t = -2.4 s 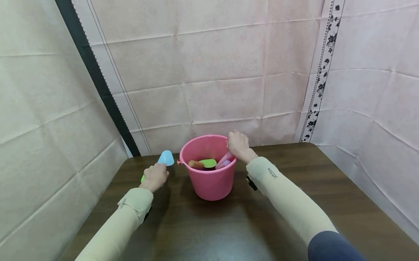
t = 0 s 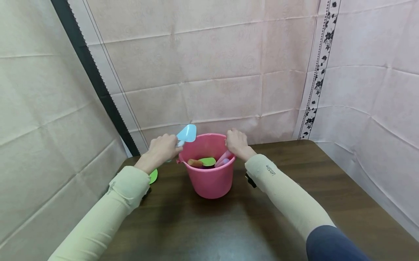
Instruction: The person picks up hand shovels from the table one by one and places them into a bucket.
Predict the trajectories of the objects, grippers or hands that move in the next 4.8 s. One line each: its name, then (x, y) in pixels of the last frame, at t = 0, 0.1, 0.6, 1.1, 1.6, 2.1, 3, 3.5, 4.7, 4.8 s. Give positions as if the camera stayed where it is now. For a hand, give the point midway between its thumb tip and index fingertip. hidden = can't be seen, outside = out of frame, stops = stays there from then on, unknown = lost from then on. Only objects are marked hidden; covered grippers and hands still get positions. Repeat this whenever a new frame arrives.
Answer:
light blue hand shovel: (180, 138) (182, 138) (194, 143) (202, 149) (207, 153) (209, 155) (208, 158) (208, 159) stops
left hand: (175, 150) (177, 150) (188, 153) (198, 157) (204, 158) stops

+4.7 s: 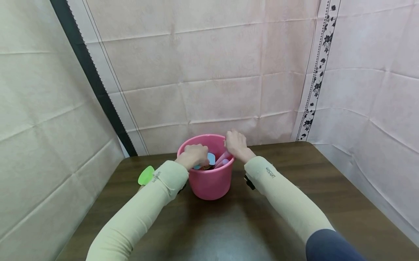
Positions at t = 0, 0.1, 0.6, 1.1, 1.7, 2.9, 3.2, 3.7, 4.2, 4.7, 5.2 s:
green hand shovel with wooden handle: (143, 183) (143, 183) (143, 183) (143, 183) (143, 183) (143, 182) (144, 182) (143, 179) (145, 170) (150, 157) (155, 150)
left hand: (203, 163) (203, 162) (200, 150) (161, 142) (144, 159) (142, 187) (142, 188) (143, 185) (143, 178) (148, 166) (152, 158)

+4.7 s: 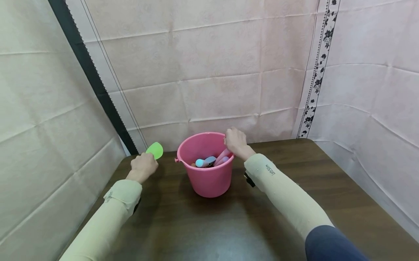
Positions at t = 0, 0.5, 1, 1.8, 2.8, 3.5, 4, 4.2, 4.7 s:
green hand shovel with wooden handle: (149, 156) (153, 149) (158, 142) (175, 139) (194, 152) (198, 154) (199, 155) (199, 155) (203, 156)
left hand: (149, 164) (152, 157) (157, 150) (172, 147) (190, 156) (193, 157) (194, 157) stops

